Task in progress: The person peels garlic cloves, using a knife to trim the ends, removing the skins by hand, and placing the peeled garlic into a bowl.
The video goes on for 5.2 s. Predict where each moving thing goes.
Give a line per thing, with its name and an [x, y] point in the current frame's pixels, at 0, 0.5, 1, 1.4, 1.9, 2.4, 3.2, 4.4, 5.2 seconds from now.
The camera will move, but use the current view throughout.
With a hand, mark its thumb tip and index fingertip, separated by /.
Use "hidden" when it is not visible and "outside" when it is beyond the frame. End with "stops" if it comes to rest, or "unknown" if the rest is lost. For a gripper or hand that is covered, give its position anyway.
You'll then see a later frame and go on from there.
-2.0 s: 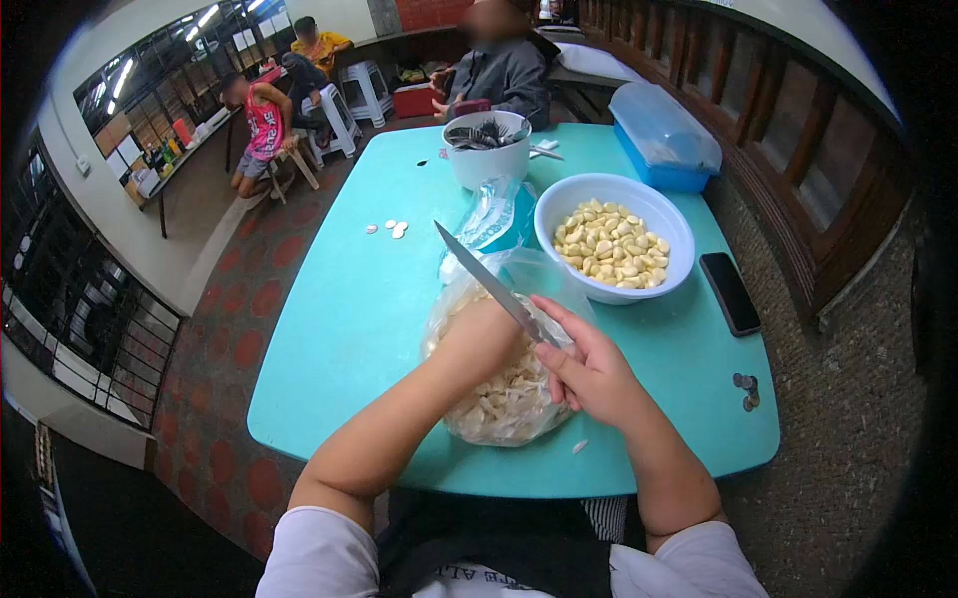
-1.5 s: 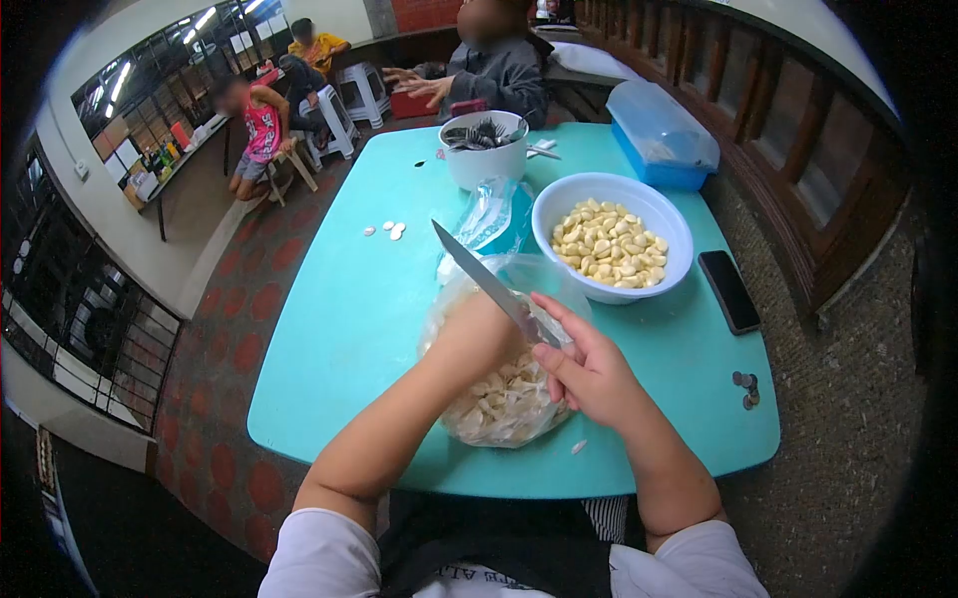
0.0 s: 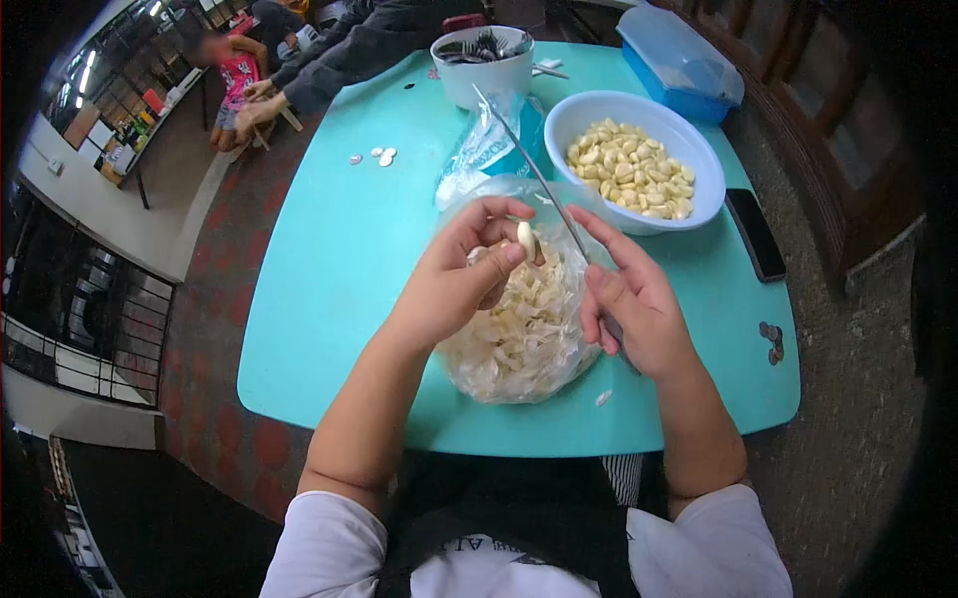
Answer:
large kitchen knife: [558, 209] [538, 219] [553, 216] [618, 182] [616, 193] [723, 163] [574, 166] [502, 279] [563, 224]
pale yellow garlic clove: [525, 238] [521, 237] [520, 250] [550, 275] [553, 284] [654, 214] hidden hidden hidden
whitish garlic clove: [477, 256] [467, 255] [472, 253] [502, 277] [508, 287] [505, 261] [515, 251] [532, 254] [538, 254]
left hand: [524, 249]/[531, 216] [511, 249]/[522, 218] [521, 258]/[515, 236] [553, 293]/[540, 270] [565, 302]/[542, 288] [524, 278]/[519, 269] [523, 247]/[538, 249] [516, 263]/[532, 247] [527, 253]/[554, 258]
right hand: [585, 272]/[573, 218] [577, 296]/[569, 223] [583, 280]/[565, 224] [572, 290]/[624, 185] [570, 301]/[613, 193] [661, 220]/[712, 147] [585, 257]/[614, 169] [535, 330]/[541, 239] [601, 271]/[551, 266]

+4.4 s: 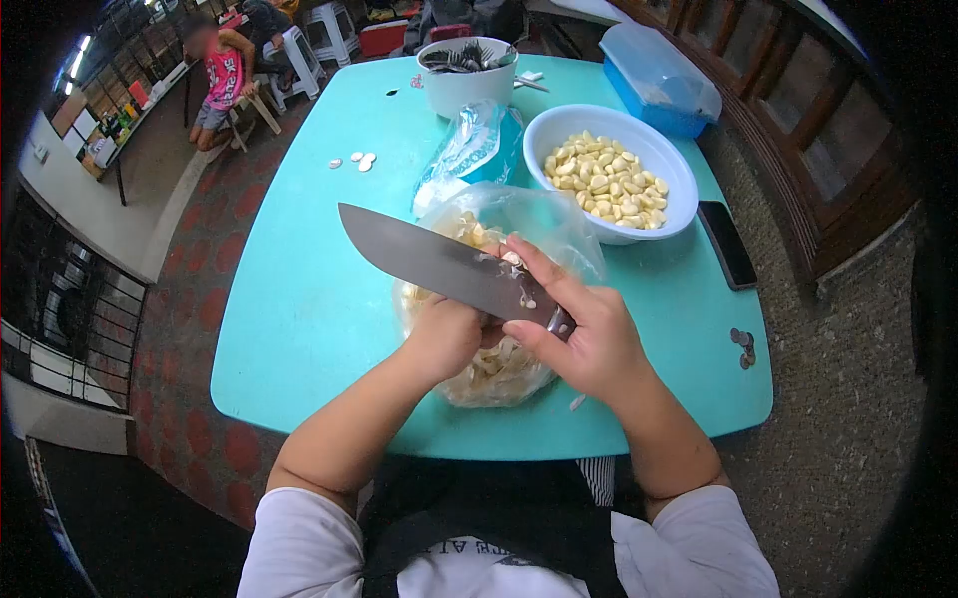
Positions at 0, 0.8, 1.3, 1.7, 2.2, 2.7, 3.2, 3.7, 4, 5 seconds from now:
large kitchen knife: [482, 281] [542, 229] [523, 227] [516, 232] [583, 209] [490, 245] [481, 263] stops
whitish garlic clove: [510, 259] [517, 258] [499, 253] [495, 235] [507, 274] hidden hidden hidden [507, 254] [511, 247]
left hand: [495, 267]/[510, 253] [507, 256]/[532, 262] [483, 229]/[491, 240] [501, 252]/[495, 241] [511, 290]/[501, 275] [500, 265]/[503, 248] [492, 274]/[504, 246] [484, 271]/[501, 246] [494, 258]/[504, 244] [488, 256]/[491, 246]
right hand: [514, 330]/[521, 243] [578, 274]/[529, 269] [563, 281]/[516, 274] [548, 288]/[516, 251] [599, 254]/[560, 218] [523, 311]/[523, 235] [515, 319]/[522, 236] stops

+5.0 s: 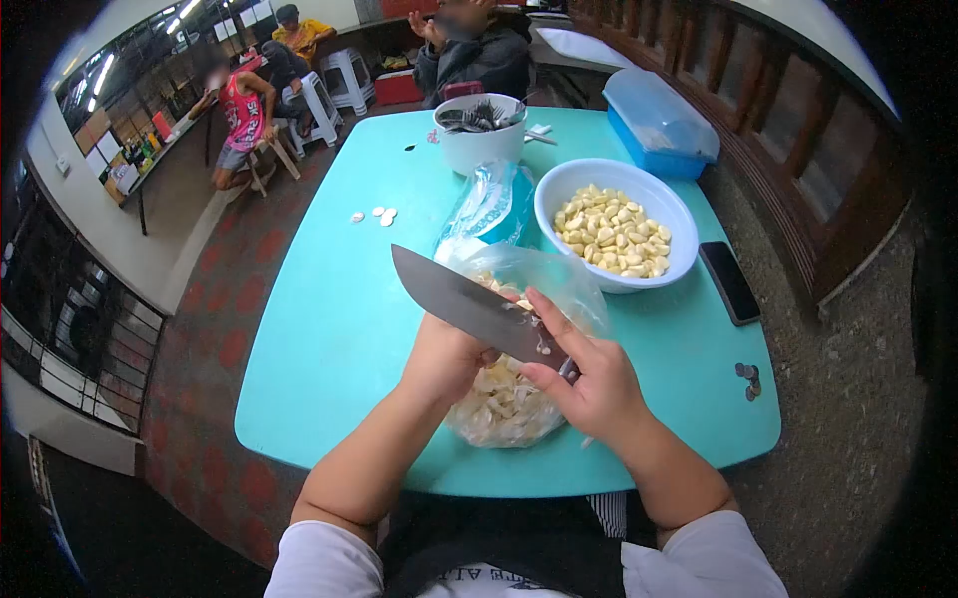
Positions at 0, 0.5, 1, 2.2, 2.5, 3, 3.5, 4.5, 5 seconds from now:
large kitchen knife: [495, 321] [496, 321] [512, 291] [545, 278] [502, 302] [568, 270] [529, 277] [500, 310] [509, 302]
whitish garlic clove: [524, 303] [528, 310] [516, 324] [530, 306] [524, 302] [526, 310] [500, 283] [519, 301] [517, 303]
left hand: [503, 312]/[506, 302] [509, 326]/[509, 313] [526, 331]/[519, 320] [522, 312]/[517, 294] [506, 313]/[521, 304] [513, 321]/[524, 299] [497, 294]/[502, 281] [507, 323]/[508, 309] [516, 321]/[511, 306]
right hand: [528, 373]/[539, 291] [528, 375]/[535, 294] [544, 359]/[533, 301] [577, 340]/[534, 299] [536, 362]/[521, 301] [598, 316]/[553, 279] [556, 340]/[548, 283] [528, 369]/[526, 298] [535, 361]/[529, 298]

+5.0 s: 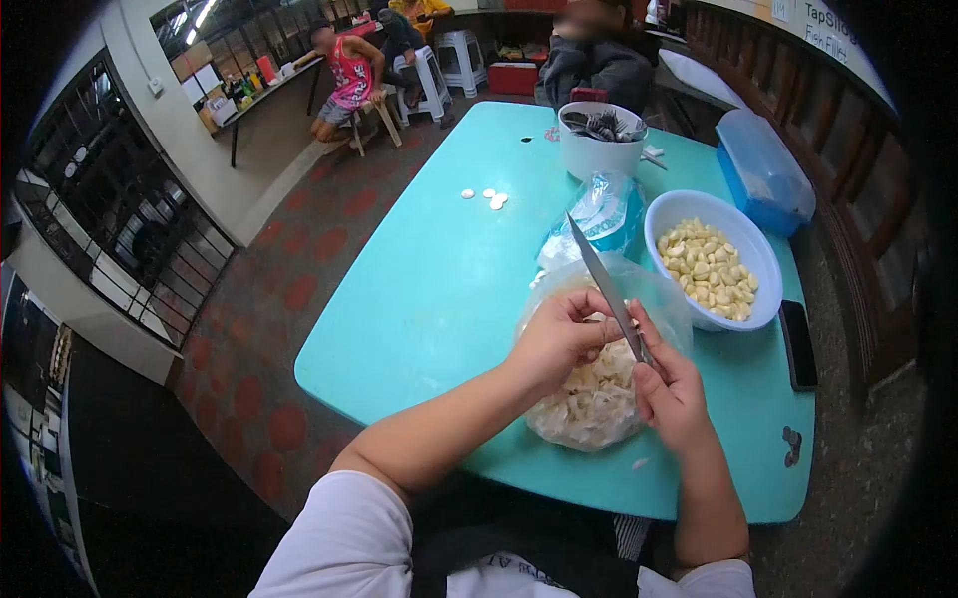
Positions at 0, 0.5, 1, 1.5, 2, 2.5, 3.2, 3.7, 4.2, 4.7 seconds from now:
large kitchen knife: [620, 309] [609, 312] [623, 298] [666, 296] [635, 297] [612, 304] [685, 281] [704, 278] [704, 285] [699, 288]
whitish garlic clove: [624, 312] [626, 309] [623, 310] [630, 313] [604, 287] [608, 289] [633, 342] [638, 340] [642, 344] [649, 347]
left hand: [619, 328]/[618, 314] [613, 331]/[615, 314] [622, 324]/[615, 313] [625, 323]/[627, 311] [599, 294]/[605, 279] [606, 304]/[610, 287] [633, 350]/[635, 334] [635, 340]/[637, 333] [637, 356]/[633, 337] [642, 356]/[647, 336]
right hand: [630, 370]/[636, 310] [625, 370]/[635, 310] [643, 354]/[634, 311] [684, 331]/[652, 306] [661, 336]/[630, 327] [635, 357]/[643, 316] [642, 354]/[693, 279] [646, 350]/[696, 286] [654, 350]/[698, 289] [663, 348]/[697, 292]

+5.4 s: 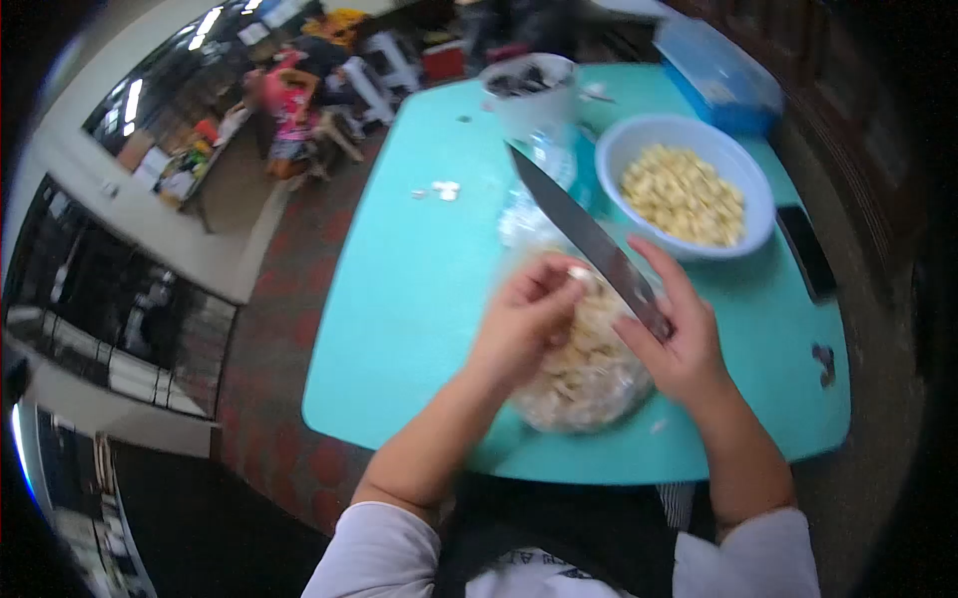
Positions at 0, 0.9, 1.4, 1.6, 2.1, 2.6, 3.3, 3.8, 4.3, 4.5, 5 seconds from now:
large kitchen knife: [612, 263] [564, 282] [558, 304] [562, 285] [559, 303] [558, 285] [616, 264] [593, 273] [549, 338] [553, 324] [549, 319]
left hand: [575, 280]/[577, 265] [588, 310]/[590, 292] [578, 301]/[575, 291] [583, 302]/[583, 283] [573, 316]/[575, 290] [582, 304]/[579, 290] [574, 288]/[586, 269] [546, 283]/[565, 270] [560, 283]/[572, 262] [560, 281]/[576, 270] [547, 286]/[568, 282]
right hand: [628, 322]/[641, 240] [605, 354]/[600, 277] [603, 362]/[593, 280] [602, 344]/[597, 272] [600, 359]/[592, 285] [603, 342]/[594, 280] [633, 294]/[618, 260] [624, 343]/[634, 261] [599, 383]/[606, 276] [601, 370]/[610, 269] [607, 367]/[606, 271]

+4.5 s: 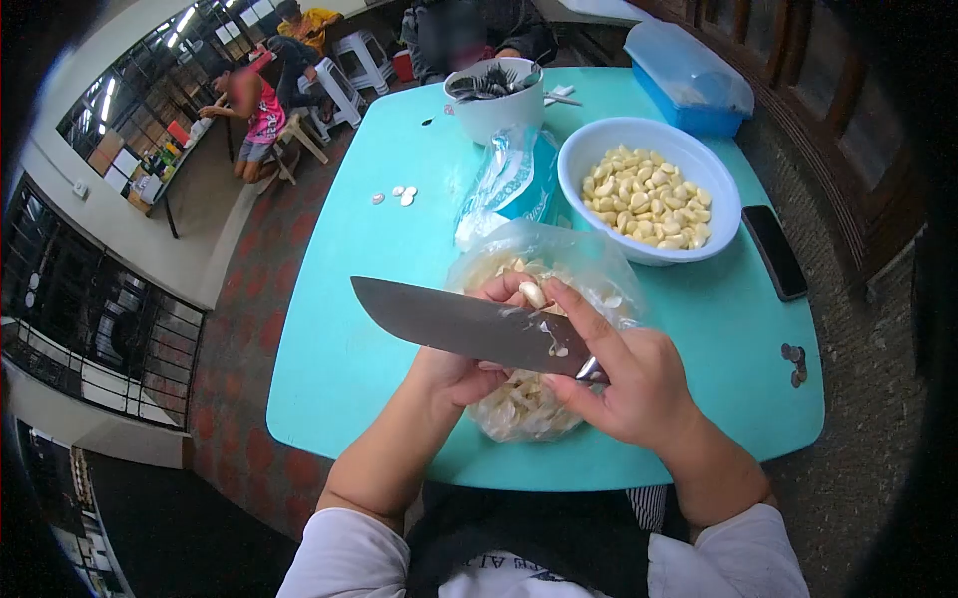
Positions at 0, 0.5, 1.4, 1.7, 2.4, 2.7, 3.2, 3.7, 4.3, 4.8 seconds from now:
large kitchen knife: [503, 335] [499, 330] [505, 319] [515, 287] [505, 320] [492, 346] [494, 326] [527, 286] [555, 259] [533, 292]
left hand: [512, 290]/[529, 278] [499, 294]/[522, 290] [500, 291]/[520, 293] [499, 281]/[511, 292] [507, 277]/[523, 262] [508, 284]/[523, 277] [508, 284]/[522, 286] [512, 285]/[528, 277] [526, 302]/[534, 261] [520, 299]/[521, 256]
right hand: [555, 380]/[561, 277] [561, 377]/[557, 279] [557, 366]/[549, 281] [561, 348]/[547, 278] [551, 372]/[551, 271] [544, 386]/[545, 283] [548, 372]/[540, 282] [573, 351]/[548, 299] [602, 306]/[555, 312] [572, 349]/[546, 294]

